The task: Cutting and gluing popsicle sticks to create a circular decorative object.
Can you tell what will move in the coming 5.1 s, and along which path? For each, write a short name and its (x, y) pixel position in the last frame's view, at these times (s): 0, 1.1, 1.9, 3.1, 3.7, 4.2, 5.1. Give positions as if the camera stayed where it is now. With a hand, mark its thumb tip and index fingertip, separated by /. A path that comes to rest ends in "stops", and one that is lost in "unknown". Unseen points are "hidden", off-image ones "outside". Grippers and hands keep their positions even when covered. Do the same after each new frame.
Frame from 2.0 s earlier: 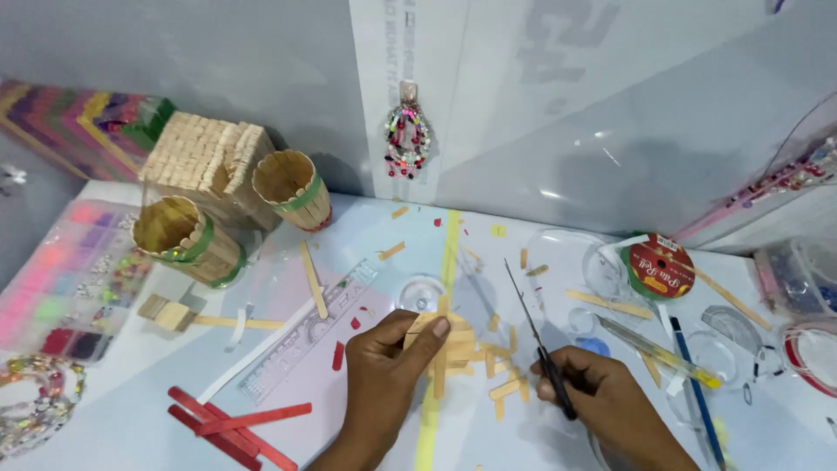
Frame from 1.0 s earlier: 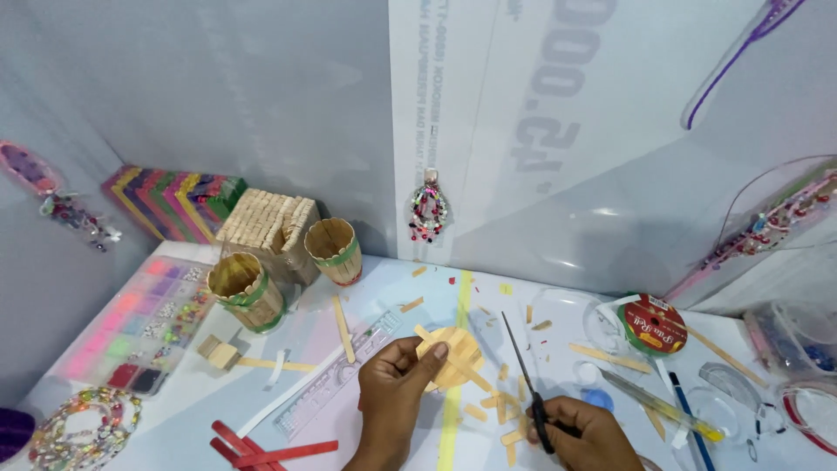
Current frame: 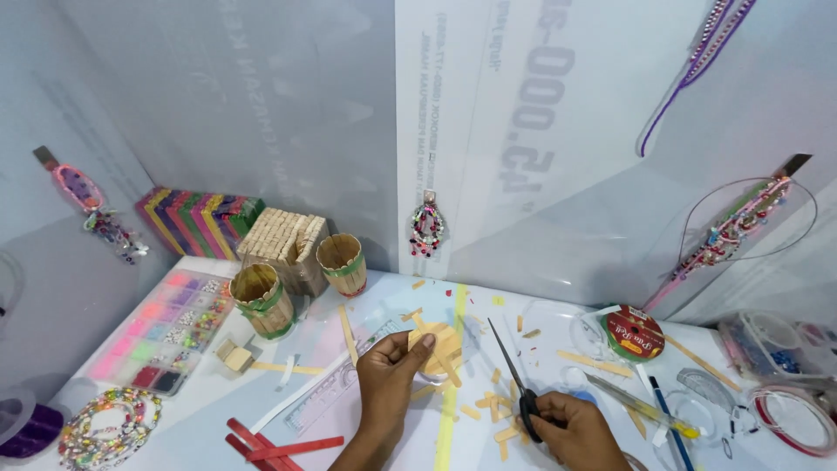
round popsicle-stick disc: (435, 349) (465, 373) (498, 409) (510, 411) (503, 438) (497, 405) (504, 406)
black-handled scissors: (522, 389) (540, 399) (535, 381) stops
left hand: (431, 338)/(426, 339) (458, 361)/(445, 365) (497, 402)/(447, 420) (500, 419)/(509, 391) (515, 439)/(516, 392) (498, 416)/(502, 411) (498, 415)/(510, 425)
right hand: (527, 421)/(523, 410) (555, 420)/(565, 412) (508, 423)/(510, 432) (533, 415)/(528, 403) (534, 418)/(529, 386) (522, 434)/(524, 396) (534, 411)/(531, 386)

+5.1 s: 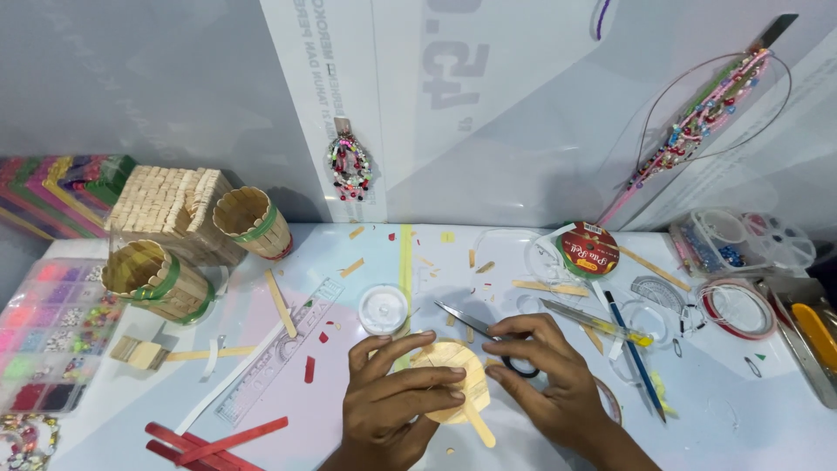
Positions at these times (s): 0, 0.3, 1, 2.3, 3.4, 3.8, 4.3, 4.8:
round popsicle-stick disc: (452, 381) (439, 370) (429, 362) (418, 351) (418, 405) (418, 396) stops
clear and yellow utility knife: (595, 323) (595, 323) (595, 323) (595, 323) (628, 325) (566, 377) (493, 464) (479, 450)
left hand: (447, 392)/(461, 402) (432, 376)/(445, 385) (423, 364)/(432, 377) (419, 352)/(429, 363) (433, 437)/(428, 407) (440, 433)/(434, 396) stops
right hand: (490, 371)/(484, 345) (509, 342)/(501, 324) (516, 364)/(508, 334) (508, 362)/(510, 341) (631, 337)/(625, 324) (579, 408)/(566, 363) outside/(495, 445) outside/(481, 431)

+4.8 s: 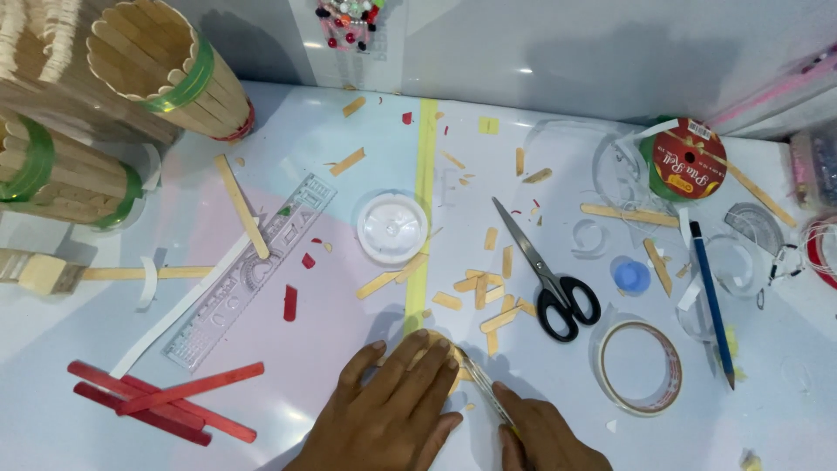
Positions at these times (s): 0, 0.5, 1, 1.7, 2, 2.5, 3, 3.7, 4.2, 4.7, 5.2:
clear and yellow utility knife: (496, 402) (489, 398) (493, 400) (497, 409) (495, 408) (496, 408) (495, 406) (490, 409) (489, 412) stops
left hand: (462, 411)/(454, 359) (460, 412)/(451, 356) (448, 399)/(451, 359) (452, 394)/(454, 354) (453, 397)/(455, 353) (458, 404)/(454, 354) (464, 408)/(453, 353) (463, 406)/(452, 355) stops
right hand: (510, 434)/(501, 382) (515, 433)/(497, 390) (518, 435)/(501, 388) (513, 445)/(504, 396) (510, 440)/(501, 393) (510, 436)/(498, 395) (506, 435)/(496, 395) (498, 439)/(492, 401) (499, 441)/(493, 403) (499, 443)/(492, 403) (500, 448)/(493, 407)

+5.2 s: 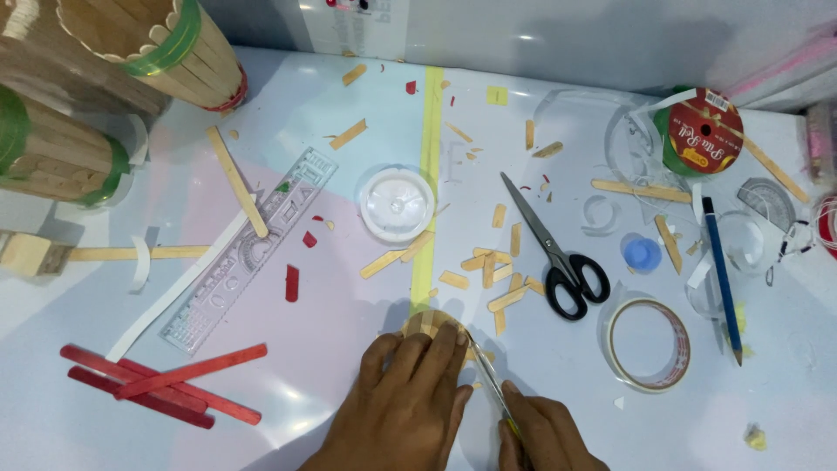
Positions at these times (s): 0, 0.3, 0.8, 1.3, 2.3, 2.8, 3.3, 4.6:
round popsicle-stick disc: (433, 335) (434, 335) (434, 335) (434, 335) (434, 336) (433, 335) (433, 337) (435, 382)
clear and yellow utility knife: (498, 396) (499, 398) (499, 402) (500, 407) (498, 413) (498, 414) (526, 421) (486, 349)
left hand: (470, 383)/(462, 339) (468, 382)/(462, 337) (466, 383)/(462, 339) (468, 387)/(463, 345) (468, 390)/(464, 338) (469, 391)/(463, 338) (469, 400)/(465, 341) (442, 387)/(441, 331)
right hand: (510, 426)/(503, 386) (510, 430)/(503, 389) (509, 432)/(503, 390) (509, 437)/(503, 397) (506, 453)/(508, 403) (506, 451)/(508, 403) (527, 451)/(532, 399) (488, 368)/(482, 353)

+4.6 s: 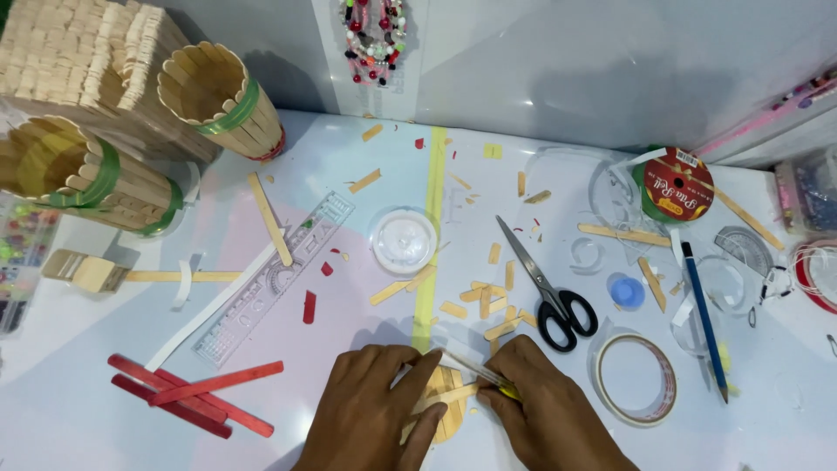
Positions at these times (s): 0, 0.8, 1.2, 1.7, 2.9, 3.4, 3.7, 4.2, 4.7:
round popsicle-stick disc: (434, 402) (459, 440) (453, 443) (430, 389) (437, 369) stops
clear and yellow utility knife: (483, 374) (470, 390) (482, 408) (482, 384) (495, 410) stops
left hand: (440, 404)/(441, 353) (448, 462)/(420, 396) (394, 447)/(426, 439) (405, 426)/(406, 400) (472, 428)/(452, 371) (472, 429)/(453, 369) (474, 434)/(455, 367) (466, 424)/(454, 365) (468, 425)/(455, 365)
right hand: (483, 392)/(478, 378) (485, 404)/(476, 392) (485, 404)/(471, 390) (481, 390)/(479, 371) (509, 440)/(504, 392) (508, 440)/(502, 394) (508, 437)/(501, 395) (508, 445)/(500, 399) (505, 452)/(499, 402)

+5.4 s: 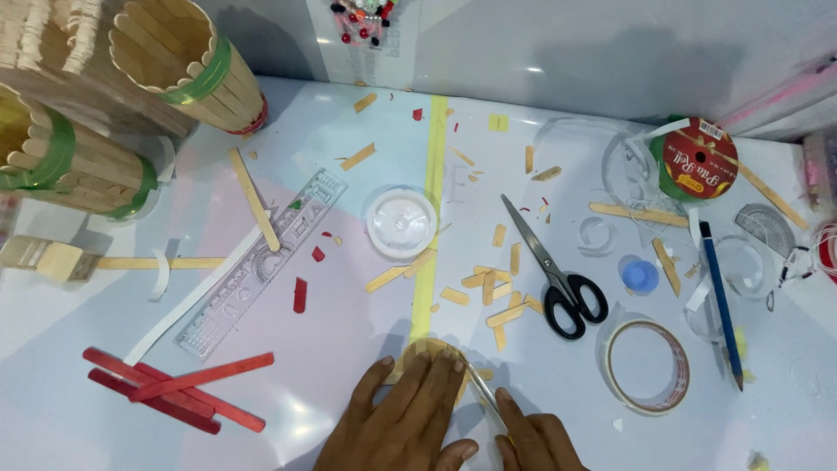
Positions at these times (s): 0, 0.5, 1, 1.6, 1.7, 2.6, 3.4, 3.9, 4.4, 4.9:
clear and yellow utility knife: (493, 403) (492, 403) (492, 404) (491, 405) (491, 405) (493, 409) (495, 415) (496, 418) (499, 419) (508, 417)
left hand: (476, 443)/(459, 362) (462, 396)/(462, 365) (469, 412)/(459, 377) (460, 414)/(463, 374) (461, 411)/(463, 373) (463, 411)/(462, 378) (460, 410)/(462, 371) (460, 412)/(461, 381) stops
right hand: (509, 441)/(500, 394) (508, 441)/(499, 393) (505, 440)/(500, 394) (507, 439)/(500, 395) (506, 441)/(500, 396) (510, 445)/(501, 400) (513, 452)/(505, 405) (519, 455)/(506, 412) (524, 456)/(510, 411) (539, 460)/(517, 409)

